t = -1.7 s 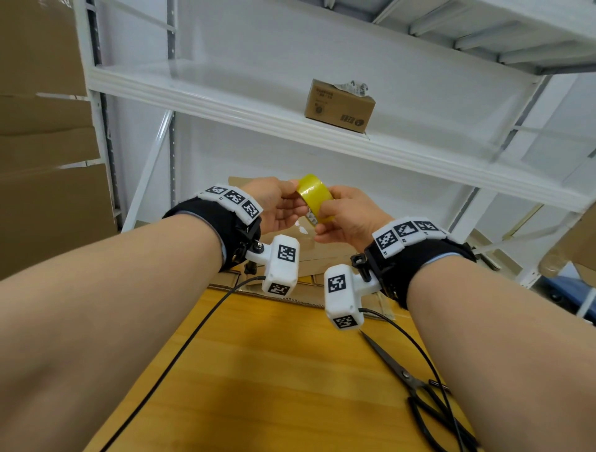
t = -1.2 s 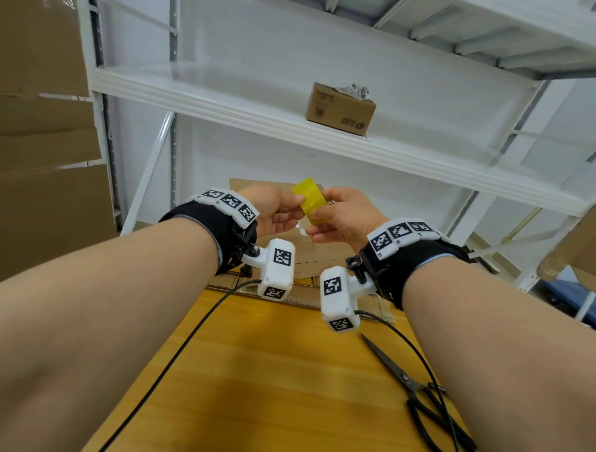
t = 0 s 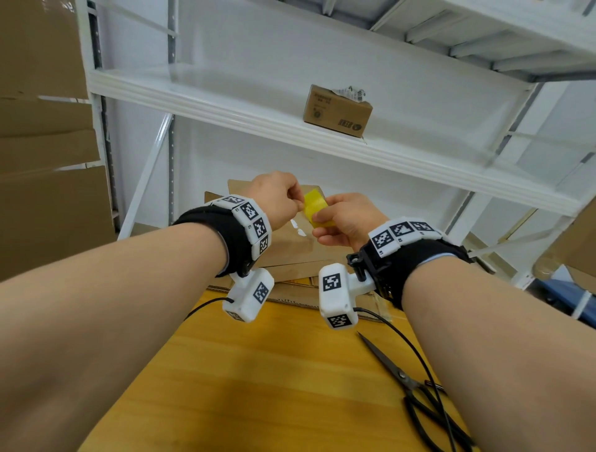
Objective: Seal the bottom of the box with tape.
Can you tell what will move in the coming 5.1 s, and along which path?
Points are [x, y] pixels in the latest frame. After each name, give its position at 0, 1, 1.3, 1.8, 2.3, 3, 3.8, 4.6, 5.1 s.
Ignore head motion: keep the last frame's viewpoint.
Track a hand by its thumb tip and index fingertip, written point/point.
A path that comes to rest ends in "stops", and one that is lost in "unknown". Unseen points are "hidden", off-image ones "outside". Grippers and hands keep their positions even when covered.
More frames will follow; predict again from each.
yellow tape roll: [316, 207] [314, 224] [311, 229] [324, 242] [332, 243] [322, 226] [279, 184] [311, 204] [359, 214]
large plain cardboard box: [296, 242] [296, 242] [296, 242] [296, 242] [296, 242] [296, 242] [296, 242] [296, 242] [314, 233]
left hand: [301, 201]/[301, 201] [289, 192]/[295, 193] [302, 205]/[293, 181] [299, 188]/[295, 168] [307, 192]/[290, 177] [297, 205]/[296, 200] [245, 185]/[254, 188] [275, 201]/[268, 205] [331, 206]/[326, 208]
right hand: [315, 221]/[314, 209] [311, 208]/[316, 194] [303, 214]/[309, 197] [306, 202]/[309, 201] [316, 204]/[319, 210] [289, 213]/[309, 185] [283, 191]/[296, 184] [320, 195]/[326, 201] [374, 209]/[371, 217]

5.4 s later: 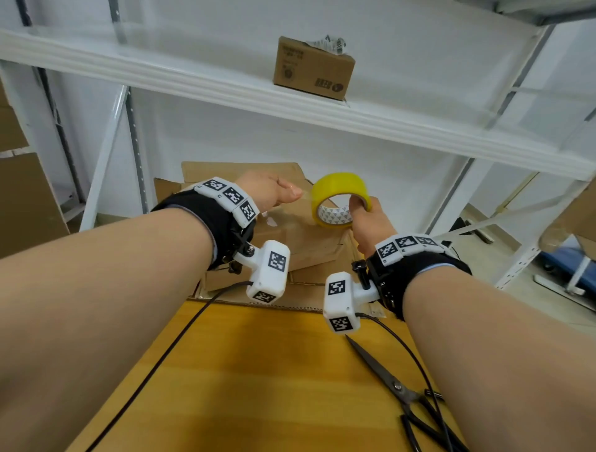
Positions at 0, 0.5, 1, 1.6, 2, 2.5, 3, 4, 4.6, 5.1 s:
yellow tape roll: [340, 200] [336, 192] [336, 196] [273, 215] [280, 164] [300, 119] [237, 131] [188, 169] [252, 169] [257, 175]
large plain cardboard box: [284, 226] [278, 226] [276, 232] [222, 246] [234, 235] [251, 271] [225, 271] [221, 287] [292, 281] [292, 281]
left hand: [303, 193]/[299, 195] [293, 189]/[287, 189] [290, 189]/[282, 190] [203, 202]/[196, 203] [222, 182]/[217, 182] [227, 127]/[219, 131] [169, 151]/[172, 150] [144, 191]/[152, 190] [206, 208]/[207, 210] [201, 219]/[201, 219]
right hand: [354, 193]/[356, 200] [347, 178]/[349, 190] [345, 181]/[341, 199] [276, 203]/[309, 208] [290, 158]/[321, 175] [311, 83]/[326, 146] [254, 104]/[266, 161] [162, 143]/[221, 170] [264, 181]/[278, 171] [278, 168]/[280, 155]

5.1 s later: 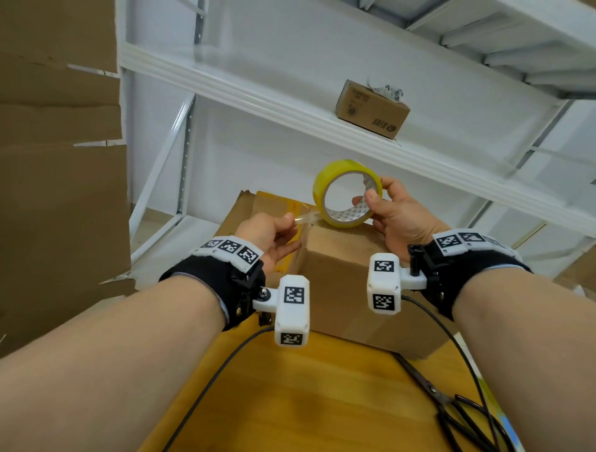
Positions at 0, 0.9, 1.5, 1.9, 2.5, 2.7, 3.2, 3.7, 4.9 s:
yellow tape roll: [347, 194] [362, 202] [362, 203] [364, 204] [363, 203] [362, 203] [327, 155] [318, 178] [378, 207]
large plain cardboard box: [357, 284] [357, 284] [357, 284] [362, 285] [362, 287] [360, 285] [335, 251] [336, 265] [362, 280]
left hand: [295, 222]/[294, 222] [290, 246]/[293, 251] [300, 252]/[297, 260] [300, 256]/[286, 268] [334, 236]/[319, 213] [338, 285]/[333, 206] [293, 235]/[305, 176] [313, 251]/[307, 195] [317, 272]/[319, 198]
right hand: [364, 191]/[367, 181] [371, 209]/[376, 179] [371, 213]/[375, 179] [372, 213]/[377, 178] [367, 214]/[368, 190] [367, 211]/[369, 189] [332, 164]/[338, 142] [325, 197]/[327, 178] [393, 214]/[383, 192]

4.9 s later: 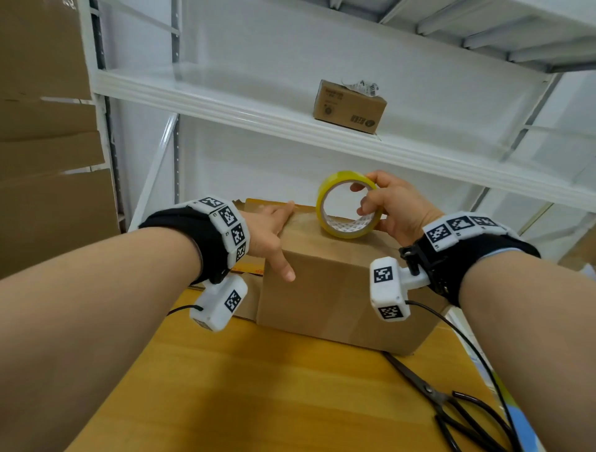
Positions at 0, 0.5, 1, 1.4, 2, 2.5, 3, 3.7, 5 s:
yellow tape roll: [349, 205] [345, 207] [328, 196] [323, 203] [359, 210] [362, 212] [388, 218] stops
large plain cardboard box: [340, 281] [342, 286] [330, 278] [321, 281] [330, 281] [329, 282] [331, 283] [334, 282] [314, 275]
left hand: [291, 278]/[292, 202] [320, 287]/[312, 205] [294, 278]/[296, 212] [283, 279]/[293, 204] [306, 281]/[321, 207] [309, 280]/[322, 209] [308, 283]/[341, 218] [335, 289]/[339, 211] [336, 284]/[336, 208]
right hand: [365, 211]/[353, 190] [349, 235]/[351, 214] [327, 215]/[332, 208] [333, 226]/[339, 212] [365, 233]/[363, 216] [374, 229]/[374, 215] [391, 232]/[393, 214] [383, 229]/[389, 224] [399, 235]/[399, 217]

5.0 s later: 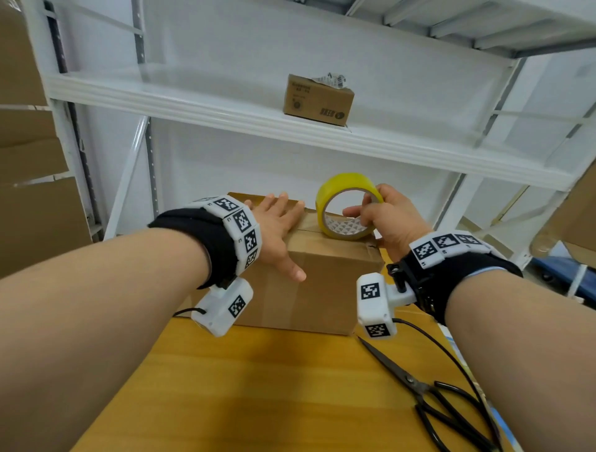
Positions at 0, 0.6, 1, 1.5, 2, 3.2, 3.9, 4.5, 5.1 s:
yellow tape roll: [349, 206] [353, 207] [361, 201] [344, 208] [360, 211] [364, 215] [386, 227] [386, 237] [377, 262]
large plain cardboard box: [284, 270] [291, 272] [280, 265] [261, 267] [263, 267] [256, 266] stops
left hand: [305, 277]/[303, 201] [326, 274]/[317, 205] [304, 274]/[310, 197] [326, 281]/[311, 208] [335, 280]/[321, 203] [359, 285]/[345, 215] [358, 288]/[350, 221] [358, 286]/[351, 212] [358, 288]/[371, 224]
right hand: [365, 224]/[363, 206] [364, 227]/[366, 209] [369, 219]/[368, 203] [354, 226]/[358, 210] [369, 231]/[369, 211] [359, 235]/[366, 222] [391, 248]/[394, 230] [384, 256]/[389, 240] [371, 284]/[376, 271]

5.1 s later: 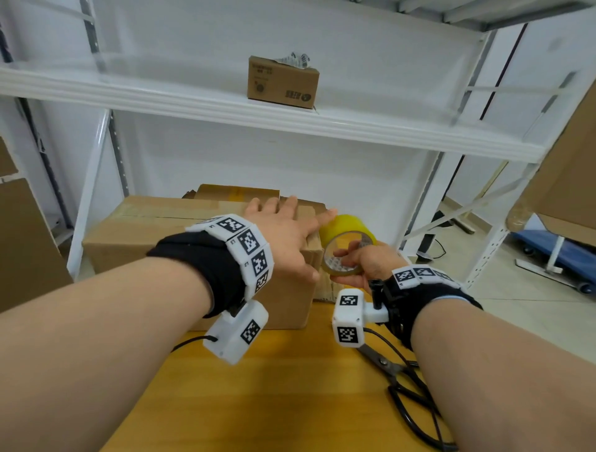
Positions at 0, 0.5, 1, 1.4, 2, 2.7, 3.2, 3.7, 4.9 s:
yellow tape roll: [346, 245] [342, 258] [381, 55] [278, 103] [278, 107] [272, 107] [276, 106] [274, 103] [270, 89]
large plain cardboard box: [214, 262] [215, 262] [266, 177] [273, 220] [265, 227] [261, 232] [264, 237] [261, 234] [255, 227]
black scissors: [392, 369] [392, 369] [392, 369] [392, 369] [392, 369] [392, 369] [392, 369] [399, 367] [303, 91]
left hand: [323, 274]/[334, 205] [308, 281]/[320, 237] [332, 111]/[320, 33] [285, 195]/[224, 106] [251, 156]/[248, 130] [266, 163]/[267, 121] [275, 160]/[275, 133] [273, 161]/[257, 118] [238, 124]/[222, 87]
right hand: [342, 268]/[346, 254] [344, 274]/[343, 260] [361, 62]/[381, 73] [290, 109]/[303, 107] [284, 105]/[301, 109] [300, 103]/[306, 120] unknown

